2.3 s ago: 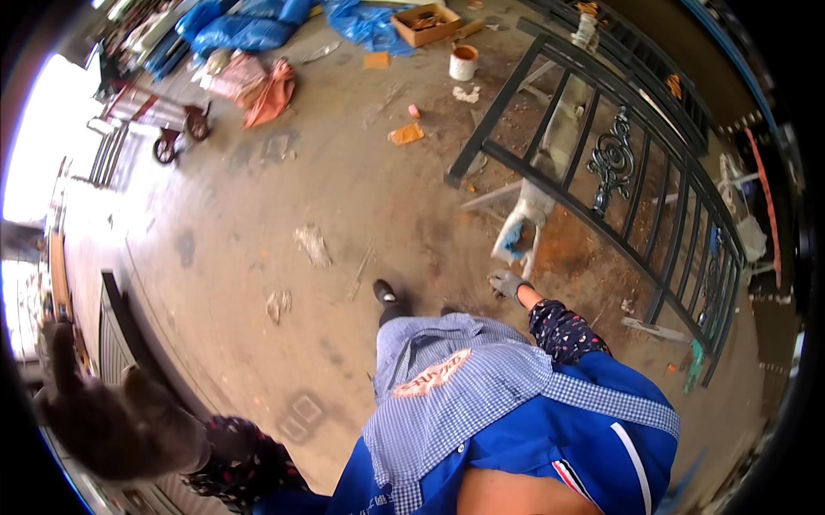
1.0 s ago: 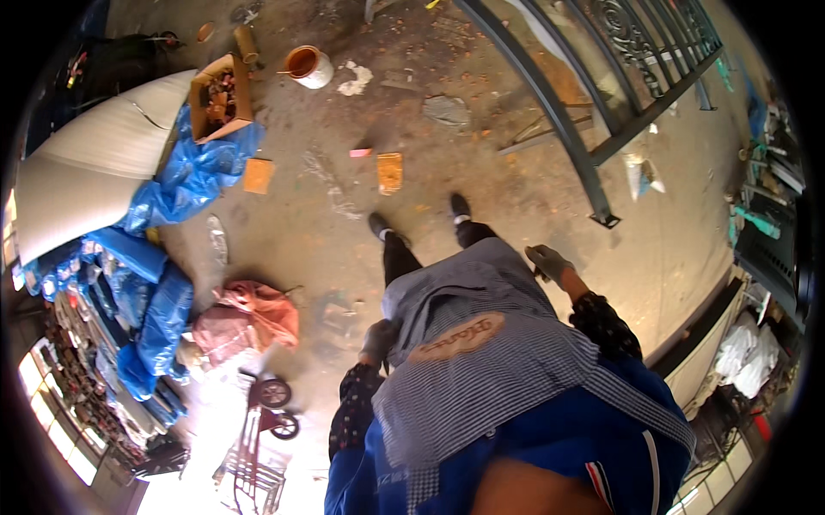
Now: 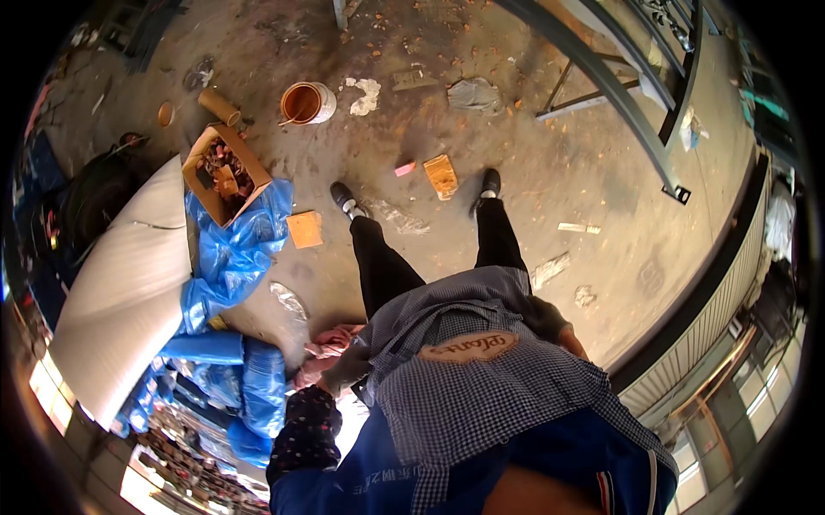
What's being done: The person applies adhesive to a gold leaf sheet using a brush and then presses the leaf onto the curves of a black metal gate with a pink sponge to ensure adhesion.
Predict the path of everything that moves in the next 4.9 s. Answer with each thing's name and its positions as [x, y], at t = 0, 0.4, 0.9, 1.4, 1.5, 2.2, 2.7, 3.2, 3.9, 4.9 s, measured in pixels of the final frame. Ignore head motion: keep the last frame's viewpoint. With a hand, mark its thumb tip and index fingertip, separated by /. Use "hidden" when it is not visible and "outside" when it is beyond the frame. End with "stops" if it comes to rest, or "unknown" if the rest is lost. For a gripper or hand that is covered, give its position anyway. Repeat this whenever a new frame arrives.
pink sponge block with gold-stained end: [405, 169] [405, 169] [405, 169] [405, 169] [405, 169] [405, 169] hidden hidden [369, 155] [354, 151]
open cardboard box of sponge scraps: [226, 174] [226, 174] [226, 174] [226, 174] [226, 174] [226, 174] [232, 167] [265, 168] [277, 168] [277, 168]
gold-stained cardboard square with a sponge bit on it: [226, 182] [226, 182] [226, 182] [226, 182] [226, 182] [226, 182] [226, 182] [269, 175] [277, 181] [268, 188]
left hand: [380, 363]/[386, 356] [297, 350]/[304, 347] [339, 183]/[340, 181] [349, 139]/[350, 135] [368, 146]/[370, 137] [402, 170]/[402, 160] [269, 166]/[250, 171] [315, 177]/[311, 182] [293, 188]/[289, 190] [282, 182]/[278, 176]
right hand: [519, 314]/[520, 299] [428, 298]/[433, 294] [412, 207]/[417, 203] [463, 169]/[471, 167] [469, 176]/[476, 176] [473, 162]/[479, 160] [413, 172]/[404, 156] [418, 164]/[411, 157] [386, 157]/[378, 147] [371, 153]/[364, 143]

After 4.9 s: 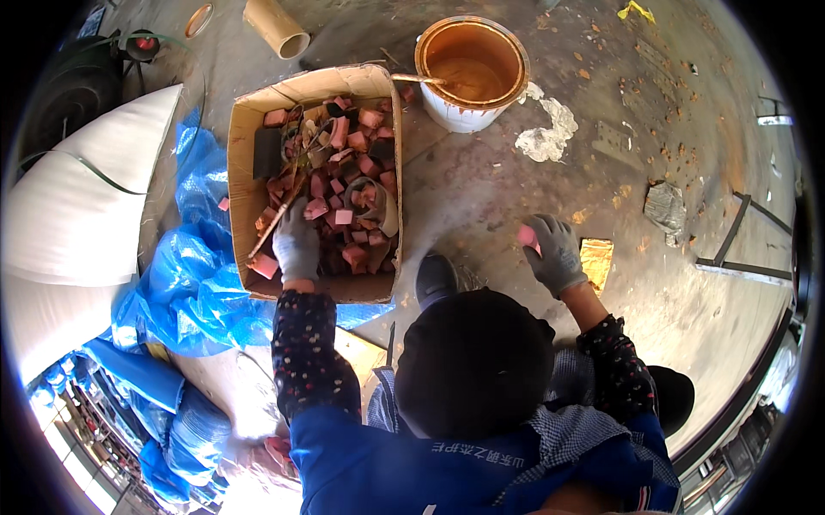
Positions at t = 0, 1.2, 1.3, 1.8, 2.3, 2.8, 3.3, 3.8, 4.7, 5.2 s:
pink sponge block with gold-stained end: [528, 237] [403, 174] [393, 169] [370, 168] [372, 223] [380, 228] [365, 232] [355, 236] [369, 258] [363, 257]
black-handled scissors: hidden [406, 222] [407, 211] [427, 213] [432, 232] [417, 230] [397, 234] [404, 210] [402, 240] [405, 228]
gold-stained cardboard square with a sponge bit on it: [277, 216] [293, 220] stops
left hand: [308, 218]/[305, 202] [394, 206]/[419, 201] [400, 203]/[419, 191] [406, 210]/[405, 194] [385, 256]/[386, 247] [390, 265]/[394, 254] [376, 271]/[380, 256] [370, 275]/[374, 264] [375, 282]/[365, 286] [372, 280]/[356, 287]
right hand: [528, 247]/[526, 220] [481, 249]/[472, 219] [473, 254]/[466, 221] [452, 235]/[459, 213] [458, 257]/[455, 229] [442, 253]/[441, 224] [430, 262]/[449, 252] [430, 237]/[446, 234] [441, 267]/[440, 244] [439, 258]/[447, 237]

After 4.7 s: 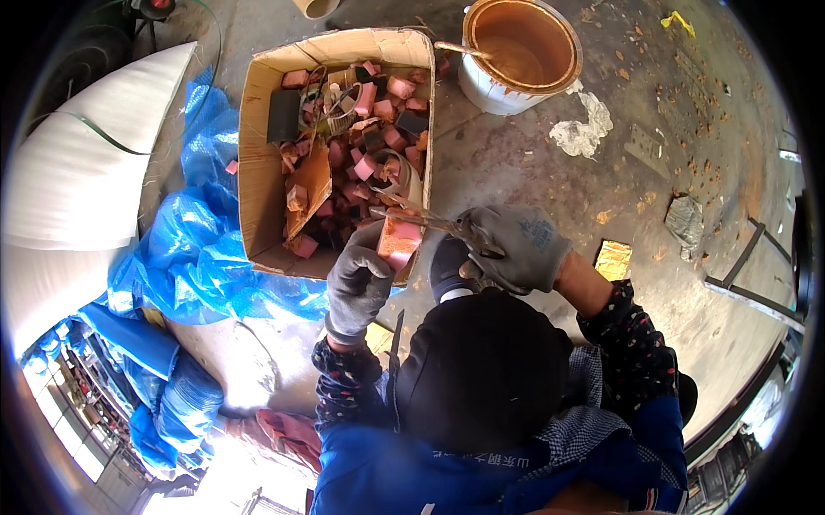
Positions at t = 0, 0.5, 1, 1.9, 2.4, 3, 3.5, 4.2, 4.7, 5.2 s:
pink sponge block with gold-stained end: [400, 241] [394, 239] [398, 252] [398, 237] [390, 227] [342, 230] [407, 220] [501, 204] [476, 188] [406, 202]
gold-coated cardboard sheet with torn end: [612, 260] [612, 260] [612, 260] [612, 260] [612, 260] [612, 260] [612, 260] [603, 273] [596, 225] [528, 193]
black-handled scissors: [451, 228] [461, 215] [448, 235] [453, 229] [457, 226] [446, 214] [500, 226] stops
left hand: [396, 265]/[386, 269] [394, 262]/[376, 269] [378, 271]/[373, 276] [379, 267]/[379, 263] [378, 264]/[369, 255] [330, 263]/[318, 244] [393, 234]/[393, 182] [504, 223]/[506, 197] [495, 206]/[489, 179] [461, 178]/[458, 171]
right hand: [471, 255]/[470, 230] [469, 245]/[479, 224] [469, 258]/[474, 236] [474, 252]/[491, 220] [473, 256]/[490, 220] [462, 243]/[474, 228] [516, 250]/[521, 242] [581, 302]/[597, 303] [595, 261]/[601, 244] [542, 204]/[538, 185]

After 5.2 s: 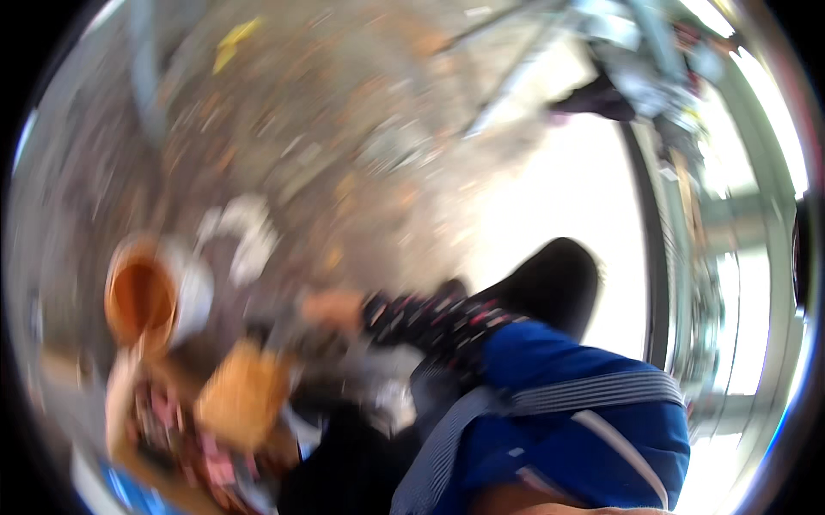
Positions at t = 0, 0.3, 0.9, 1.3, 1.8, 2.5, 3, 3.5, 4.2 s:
pink sponge block with gold-stained end: [244, 449] [242, 479] outside outside outside outside outside stops
gold-coated cardboard sheet with torn end: [244, 394] [262, 415] [221, 480] [213, 499] [200, 508] outside outside outside outside
black-handled scissors: [303, 342] [303, 342] [303, 342] [311, 379] [256, 413] [251, 462] [236, 460] [255, 484] [240, 457]
left hand: [236, 406]/[232, 403] [245, 357]/[242, 355] [253, 500]/[251, 500] [269, 514]/outside outside outside outside outside outside
right hand: [293, 329]/[277, 322] [243, 380]/[228, 364] [333, 382]/[318, 360] [340, 375]/[325, 364] [283, 421]/[264, 406] [259, 462]/[247, 448] [264, 468]/[251, 451] [278, 484]/[255, 474] [259, 462]/[248, 449]

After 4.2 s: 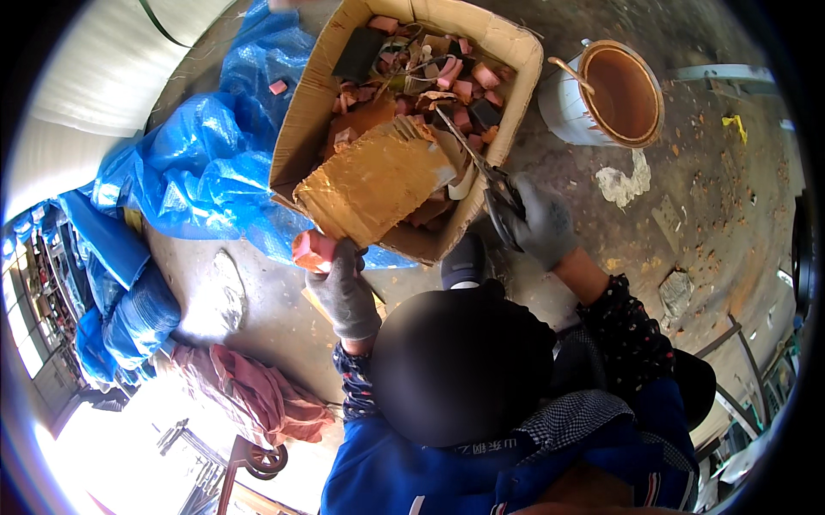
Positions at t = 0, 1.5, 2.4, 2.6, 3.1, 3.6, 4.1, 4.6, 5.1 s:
pink sponge block with gold-stained end: [313, 251] [302, 255] [287, 246] [293, 235] [297, 226] [302, 214] [354, 181] [401, 160] [450, 171]
gold-coated cardboard sheet with torn end: [375, 182] [353, 175] [337, 164] [344, 156] [347, 153] [358, 138] [456, 149] [519, 142] [478, 107]
black-handled scissors: [487, 174] [461, 214] [569, 209] [552, 220] [561, 232] [552, 181] [565, 204] [567, 208] [569, 212]
left hand: [358, 254]/[342, 240] [334, 243]/[332, 240] [321, 241]/[315, 225] [329, 232]/[325, 214] [329, 228]/[328, 204] [333, 202]/[331, 206] [398, 197]/[394, 187] [426, 157]/[431, 144] [485, 180]/[479, 171]
right hand: [494, 202]/[507, 188] [475, 239]/[487, 225] [577, 231]/[589, 211] [563, 254]/[557, 245] [590, 223]/[566, 258] [565, 208]/[578, 188] [576, 220]/[580, 201] [586, 191]/[566, 179] [505, 190]/[496, 182]

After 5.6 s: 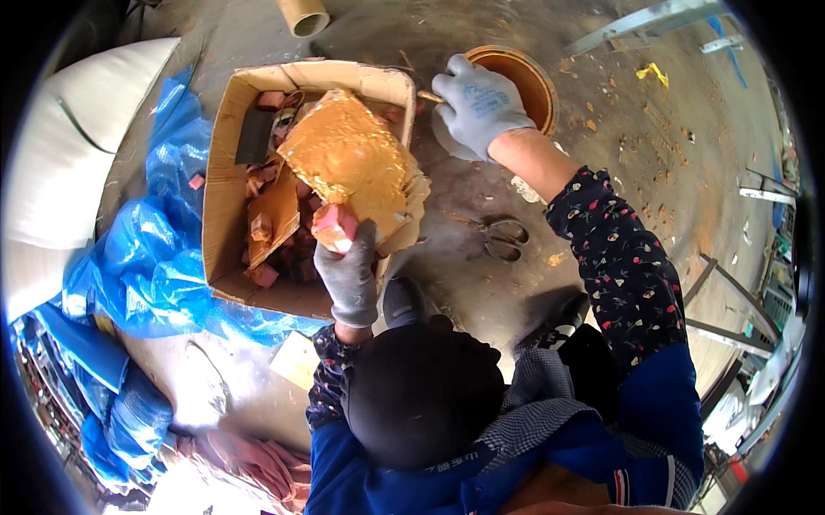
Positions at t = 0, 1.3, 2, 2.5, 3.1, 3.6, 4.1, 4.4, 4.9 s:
pink sponge block with gold-stained end: [335, 227] [342, 227] [341, 231] [344, 229] [344, 231] [349, 230] [349, 229] [350, 230] [371, 201]
gold-coated cardboard sheet with torn end: [352, 165] [368, 167] [364, 167] [365, 169] [367, 169] [374, 168] [374, 166] [375, 167] [405, 148]
paint-stained wooden brush stick: [436, 98] [531, 103] [489, 91] [501, 109] [497, 127] [504, 122] [502, 120] [502, 127] [520, 110]
left hand: [367, 227]/[356, 215] [370, 227]/[362, 219] [369, 231]/[358, 217] [372, 228]/[361, 222] [371, 227]/[361, 220] [379, 229]/[370, 217] [378, 229]/[367, 217] [379, 228]/[369, 215] [402, 205]/[392, 199]
right hand: [441, 101]/[443, 87] [532, 93]/[510, 90] [493, 96]/[501, 93] [499, 112]/[510, 111] [497, 131]/[502, 127] [500, 128]/[509, 126] [501, 124]/[512, 124] [498, 123]/[506, 123] [525, 113]/[529, 121]

